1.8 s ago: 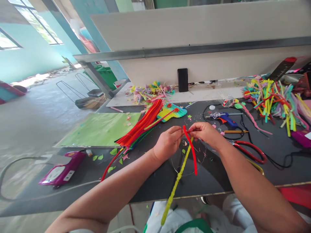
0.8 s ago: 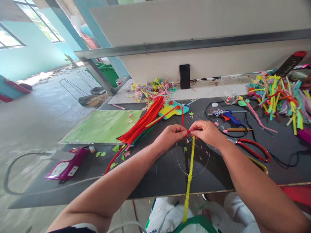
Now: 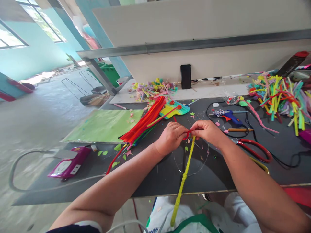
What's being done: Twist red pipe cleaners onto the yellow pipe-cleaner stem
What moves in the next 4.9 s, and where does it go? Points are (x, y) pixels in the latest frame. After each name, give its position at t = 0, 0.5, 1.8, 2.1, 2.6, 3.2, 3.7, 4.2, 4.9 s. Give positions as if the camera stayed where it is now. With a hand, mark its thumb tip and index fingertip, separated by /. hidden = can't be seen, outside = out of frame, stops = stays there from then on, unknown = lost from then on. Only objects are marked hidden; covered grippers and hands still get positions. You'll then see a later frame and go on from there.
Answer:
yellow pipe-cleaner stem with wire hoop: (185, 176) (185, 178) (181, 171) (182, 173) (188, 175) (192, 178) (185, 169) (183, 174) (189, 178)
red pipe cleaner: (185, 133) (188, 139) (200, 142) (202, 142) (197, 113) (189, 135) (192, 128) (191, 128) (191, 136)
left hand: (187, 134)/(188, 133) (186, 134)/(187, 136) (186, 127)/(183, 128) (184, 132)/(190, 129) (188, 132)/(189, 131) (191, 133)/(188, 137) (186, 132)/(188, 127) (183, 132)/(184, 132) (187, 136)/(191, 133)

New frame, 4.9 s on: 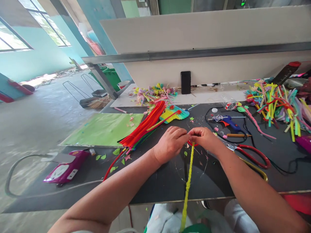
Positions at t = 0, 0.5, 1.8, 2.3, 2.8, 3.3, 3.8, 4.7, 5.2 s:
yellow pipe-cleaner stem with wire hoop: (188, 184) (186, 183) (188, 184) (188, 183) (183, 181) (182, 180) (180, 179) (186, 182) (188, 181)
red pipe cleaner: (190, 142) (191, 136) (204, 135) (190, 117) (200, 116) (189, 114) (191, 121) (188, 138) (188, 137)
left hand: (186, 142)/(191, 138) (188, 142)/(191, 140) (187, 135)/(184, 137) (188, 134)/(183, 135) (186, 131)/(183, 133) (187, 139)/(189, 137) (185, 138)/(187, 136) (187, 136)/(186, 142) (189, 139)/(188, 141)

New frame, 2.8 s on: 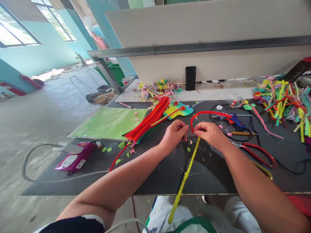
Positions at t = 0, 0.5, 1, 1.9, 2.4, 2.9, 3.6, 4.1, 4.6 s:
yellow pipe-cleaner stem with wire hoop: (186, 175) (185, 174) (183, 174) (189, 177) (190, 176) (187, 172) (198, 141) (196, 140) (200, 144)
red pipe cleaner: (204, 113) (193, 110) (195, 117) (191, 134) (192, 133) (191, 130) (211, 104) (206, 105) (207, 109)
left hand: (190, 127)/(186, 129) (191, 135)/(193, 133) (189, 134)/(191, 131) (191, 132)/(190, 138) (193, 135)/(192, 137) (191, 130)/(189, 133) (203, 139)/(205, 143) (201, 138)/(201, 140) (205, 143)/(205, 145)
right hand: (194, 132)/(194, 133) (192, 132)/(193, 133) (193, 134)/(192, 132) (195, 133)/(192, 133) (195, 133)/(192, 132) (194, 134)/(193, 133) (219, 112)/(217, 111) (226, 106)/(215, 109) (217, 113)/(215, 113)

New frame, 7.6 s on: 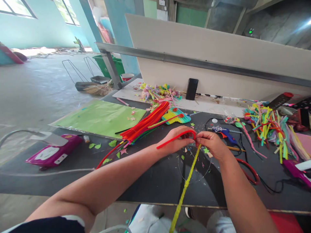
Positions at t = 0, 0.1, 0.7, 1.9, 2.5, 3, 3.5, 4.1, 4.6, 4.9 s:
yellow pipe-cleaner stem with wire hoop: (187, 183) (187, 186) (186, 185) (184, 181) (182, 182) (185, 185) (184, 184) (183, 186) (180, 135) (166, 135)
red pipe cleaner: (179, 136) (177, 139) (180, 138) (190, 121) (185, 125) (185, 149) (187, 140) (190, 153) (195, 132) (195, 130)
left hand: (194, 141)/(196, 135) (194, 141)/(195, 141) (194, 139)/(193, 139) (192, 136)/(189, 136) (190, 140)/(191, 141) (193, 140)/(190, 146) (188, 141)/(191, 140) (189, 144)/(188, 144) (191, 135)/(188, 133) (196, 135)/(195, 136)
right hand: (196, 139)/(195, 140) (194, 141)/(194, 141) (194, 143)/(194, 141) (195, 139)/(196, 138) (192, 141)/(192, 141) (193, 142)/(193, 142) (194, 140)/(194, 140) (191, 142)/(192, 143) (209, 128)/(209, 128) (201, 130)/(202, 130)

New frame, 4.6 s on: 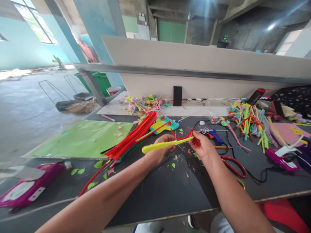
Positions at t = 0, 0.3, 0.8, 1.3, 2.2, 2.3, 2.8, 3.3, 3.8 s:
yellow pipe-cleaner stem with wire hoop: (168, 144) (153, 146) (162, 121) (156, 114) (151, 114) (149, 115) (155, 131) (167, 137) (169, 140)
red pipe cleaner: (182, 138) (181, 136) (178, 140) (178, 136) (191, 131) (172, 121) (179, 125) (186, 122) (185, 123)
left hand: (177, 142)/(176, 140) (181, 142)/(182, 142) (176, 143)/(177, 134) (177, 140)/(175, 139) (173, 138)/(170, 139) (172, 137)/(170, 138) (167, 132)/(165, 126) (169, 135)/(172, 133) (170, 137)/(172, 133)
right hand: (194, 132)/(194, 132) (187, 135)/(188, 135) (182, 138)/(183, 137) (181, 138)/(182, 138) (202, 129)/(199, 129) (193, 131)/(190, 129) (185, 135)/(182, 136) (198, 128)/(197, 131) (200, 126)/(197, 129)

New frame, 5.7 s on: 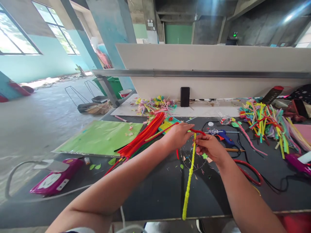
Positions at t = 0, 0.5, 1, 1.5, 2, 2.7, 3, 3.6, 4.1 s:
yellow pipe-cleaner stem with wire hoop: (191, 172) (192, 173) (192, 174) (192, 176) (196, 176) (193, 172) (195, 169) (195, 172) (196, 190)
red pipe cleaner: (190, 131) (189, 132) (186, 133) (186, 135) (187, 135) (185, 131) (186, 130) (184, 132) (191, 144)
left hand: (194, 134)/(198, 126) (187, 133)/(187, 137) (186, 136)/(187, 135) (184, 137)/(186, 137) (187, 136)/(185, 139) (185, 132)/(183, 136) (185, 132)/(183, 136) (181, 136)/(183, 139) (191, 145)/(192, 147)
right hand: (195, 140)/(196, 140) (193, 142)/(196, 140) (193, 143)/(194, 141) (198, 135)/(194, 140) (198, 133)/(196, 137) (191, 142)/(189, 143) (191, 140)/(190, 142) (200, 137)/(198, 134) (196, 144)/(194, 144)

